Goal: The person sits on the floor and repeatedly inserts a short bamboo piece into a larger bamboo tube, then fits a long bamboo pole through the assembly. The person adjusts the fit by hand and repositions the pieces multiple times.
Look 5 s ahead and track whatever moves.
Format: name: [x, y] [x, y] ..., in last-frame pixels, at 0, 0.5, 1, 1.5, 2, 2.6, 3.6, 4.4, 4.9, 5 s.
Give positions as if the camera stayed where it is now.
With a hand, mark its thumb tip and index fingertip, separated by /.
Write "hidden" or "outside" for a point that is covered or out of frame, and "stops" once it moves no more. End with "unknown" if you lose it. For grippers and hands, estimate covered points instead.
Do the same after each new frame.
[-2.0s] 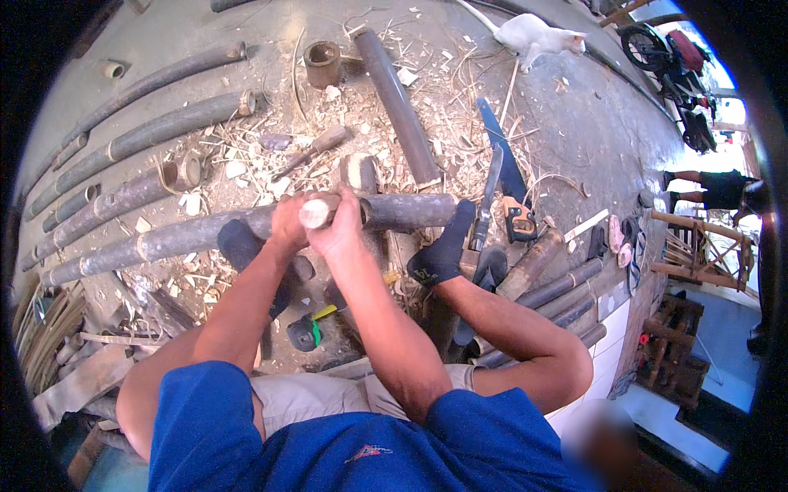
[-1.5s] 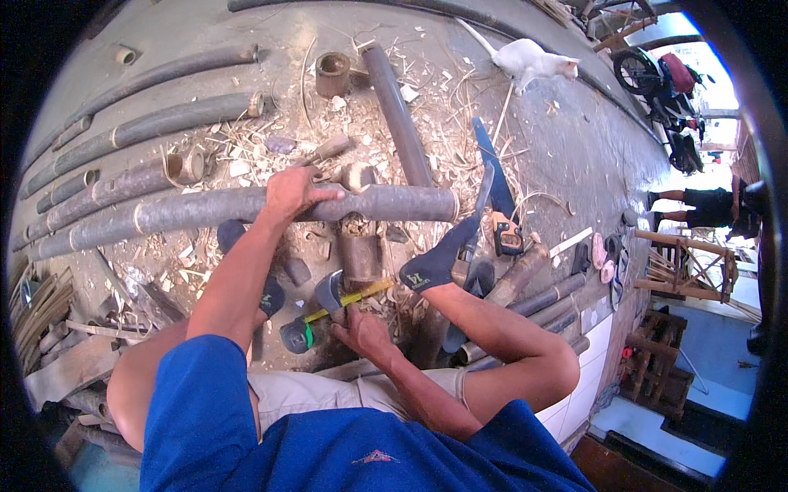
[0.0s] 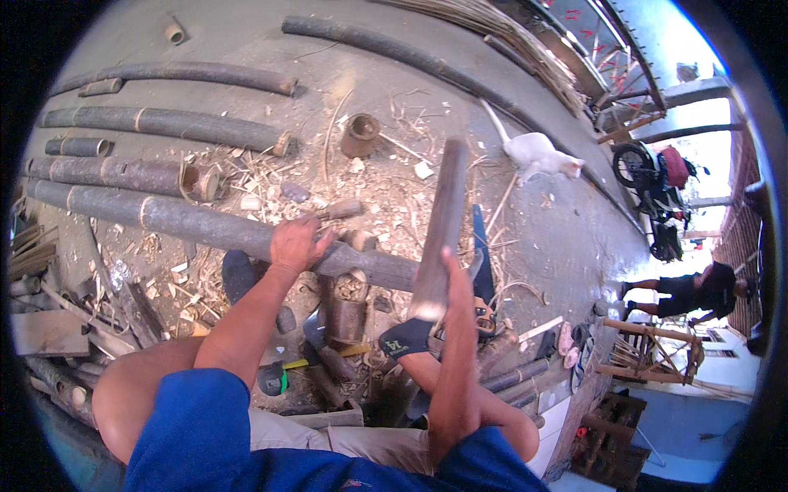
long bamboo pole with a hole: [234, 234] [232, 226] [227, 201] [204, 101] [172, 122] [132, 162] [141, 209] [237, 226] [234, 236] [233, 242]
short dark bamboo tube: [443, 228] [403, 371] [406, 433] [423, 311] [361, 278] [363, 301] [386, 333] [413, 280] [417, 316] [422, 320]
left hand: [333, 231]/[315, 231] [315, 273]/[324, 226] [317, 240]/[325, 194] [303, 149]/[312, 69] [278, 145]/[280, 42] [267, 170]/[245, 39] [280, 259]/[288, 95] [351, 260]/[379, 182] [357, 297]/[380, 207] [358, 303]/[375, 209]
right hand: [443, 253]/[426, 261] [387, 418]/[386, 404] [432, 456]/[423, 418] [390, 323]/[421, 313] [348, 313]/[384, 264] [337, 338]/[387, 280] [355, 357]/[402, 306] [416, 300]/[440, 270] [546, 262]/[562, 271] [561, 259]/[573, 269]

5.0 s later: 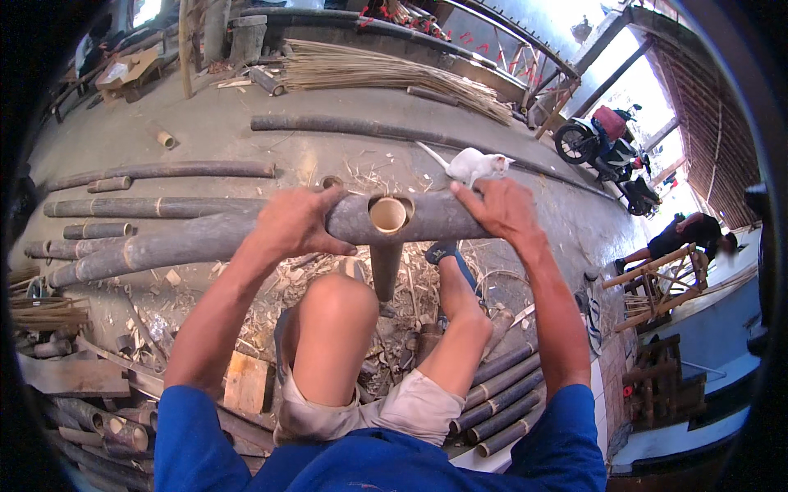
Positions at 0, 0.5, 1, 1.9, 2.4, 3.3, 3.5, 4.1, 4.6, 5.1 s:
long bamboo pole with a hole: [268, 231] [268, 237] [275, 224] [283, 231] [290, 228] [291, 213] [288, 209] [306, 204] stops
left hand: [344, 251]/[340, 198] [355, 258]/[350, 205] [367, 240]/[352, 193] [372, 250]/[356, 210] [373, 253]/[361, 205] [368, 235]/[355, 191] [364, 227]/[350, 187] [362, 220]/[342, 182] [358, 202]/[329, 179] [360, 203]/[331, 177]
right hand: [453, 188]/[482, 201] [453, 199]/[476, 215] [447, 182]/[468, 200] [461, 199]/[479, 216] [461, 190]/[483, 212] [451, 177]/[465, 194] [450, 169]/[462, 186] [445, 171]/[454, 181] [437, 173]/[449, 179] [438, 174]/[449, 179]

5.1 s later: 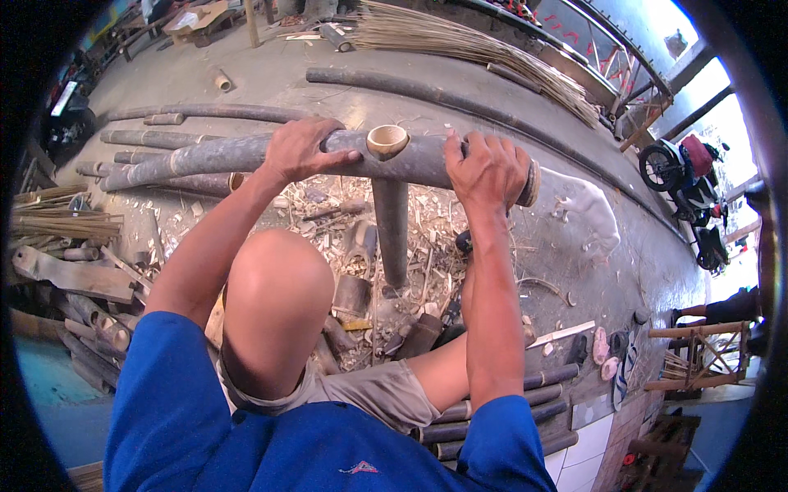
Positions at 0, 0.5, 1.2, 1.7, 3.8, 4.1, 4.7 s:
long bamboo pole with a hole: [295, 150] [291, 150] [275, 183] [251, 234] [256, 267] [273, 218] [280, 233]
short dark bamboo tube: [390, 215] [394, 213] [352, 309] [360, 250] [344, 250] [370, 131] [364, 184]
left hand: [356, 158]/[337, 128] [339, 170]/[346, 124] [340, 208]/[349, 176] [329, 262]/[331, 241] [311, 307]/[326, 279] [330, 245]/[342, 213] [332, 260]/[344, 230]
right hand: [453, 136]/[471, 147] [444, 174]/[466, 155] [349, 362]/[384, 314] [418, 253]/[381, 234] [369, 288]/[382, 300] [391, 220]/[403, 226] [386, 232]/[396, 245]

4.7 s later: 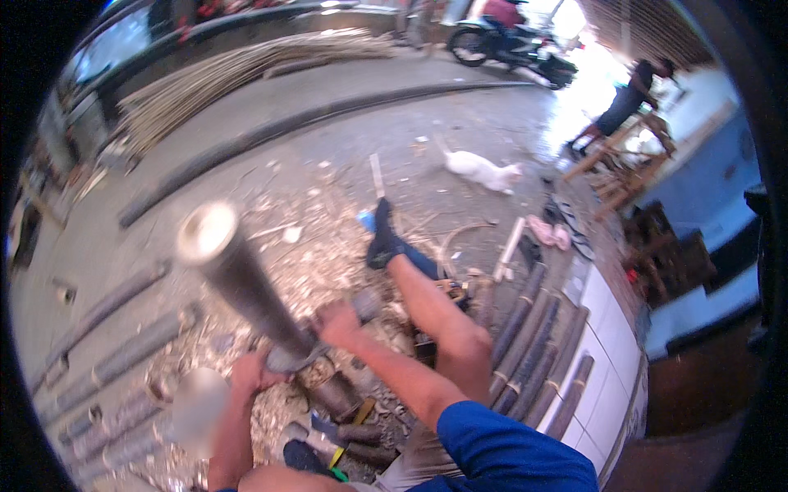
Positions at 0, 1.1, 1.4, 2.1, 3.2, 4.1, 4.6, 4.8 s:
long bamboo pole with a hole: [228, 394] [226, 421] [224, 425] [210, 437] stops
short dark bamboo tube: [250, 293] [266, 284] [272, 332] [291, 403] [301, 383] [269, 358] [293, 382] [324, 372]
left hand: [291, 383]/[272, 346] [305, 397]/[280, 373] [302, 392]/[276, 371] [301, 387]/[276, 347] [289, 361]/[267, 325] [241, 350]/[236, 325] [239, 379]/[238, 331] [275, 389]/[273, 331]
right hand: [307, 317]/[323, 318] [264, 306]/[279, 226] [224, 305]/[238, 254] [233, 392]/[226, 304] [247, 345]/[242, 285] [241, 315]/[231, 280] [297, 328]/[262, 341] [349, 292]/[278, 316]

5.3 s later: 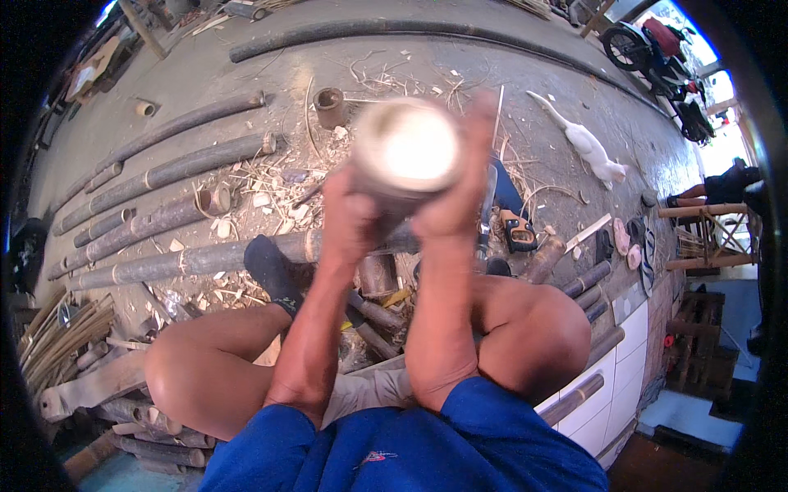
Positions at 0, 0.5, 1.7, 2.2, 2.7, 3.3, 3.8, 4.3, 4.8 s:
long bamboo pole with a hole: [234, 256] [234, 256] [234, 256] [234, 256] [235, 257] [242, 255] [238, 257] [254, 255] [250, 255]
short dark bamboo tube: [392, 191] [461, 292] [374, 178] [381, 185] [314, 330] [302, 238] [304, 255] [358, 204] [356, 188]
left hand: [328, 189]/[355, 144] [495, 301]/[485, 210] [411, 205]/[372, 156] [411, 230]/[382, 174] [335, 263]/[330, 223] [333, 271]/[330, 230] [336, 264]/[328, 227] [335, 259]/[322, 222] [334, 262]/[331, 223]
right hand: [471, 104]/[386, 100] [707, 275]/[591, 158] [218, 254]/[345, 138] [106, 258]/[276, 127] [311, 464]/[335, 396] [285, 437]/[346, 374] [271, 365]/[315, 301] [207, 145]/[322, 114] [216, 61]/[319, 101]

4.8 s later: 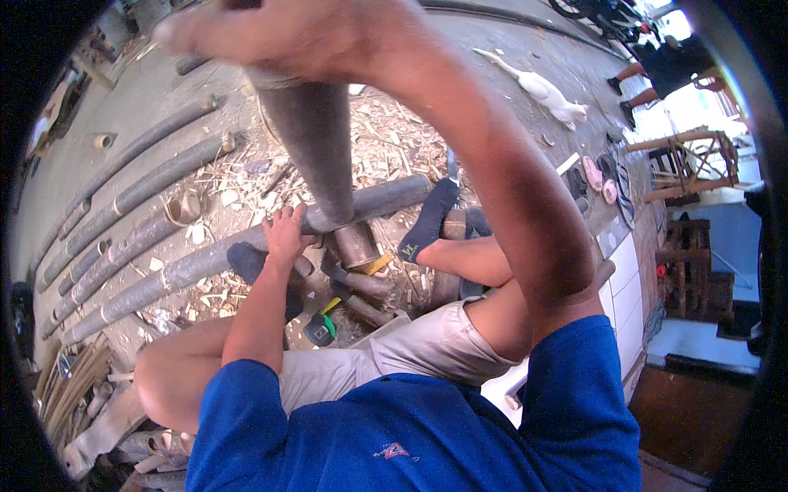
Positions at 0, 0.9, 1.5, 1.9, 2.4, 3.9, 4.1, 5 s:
short dark bamboo tube: [314, 141] [340, 97] [384, 130] [341, 111] stops
wooden-handled carving knife: [353, 282] [353, 282] [353, 282] [353, 282] [353, 282] [360, 250] stops
left hand: [312, 243]/[302, 206] [354, 173]/[336, 155] [333, 238]/[306, 214] [332, 237]/[306, 215] [330, 237]/[306, 209] [326, 244]/[311, 208] [328, 242]/[310, 209] [334, 236]/[314, 209]
right hand: [175, 36]/[267, 55] [319, 64]/[338, 49] [388, 94]/[394, 106] [387, 129]/[385, 134] [372, 275]/[384, 269] [345, 248]/[350, 239] [349, 245]/[355, 231] [343, 248]/[350, 237]

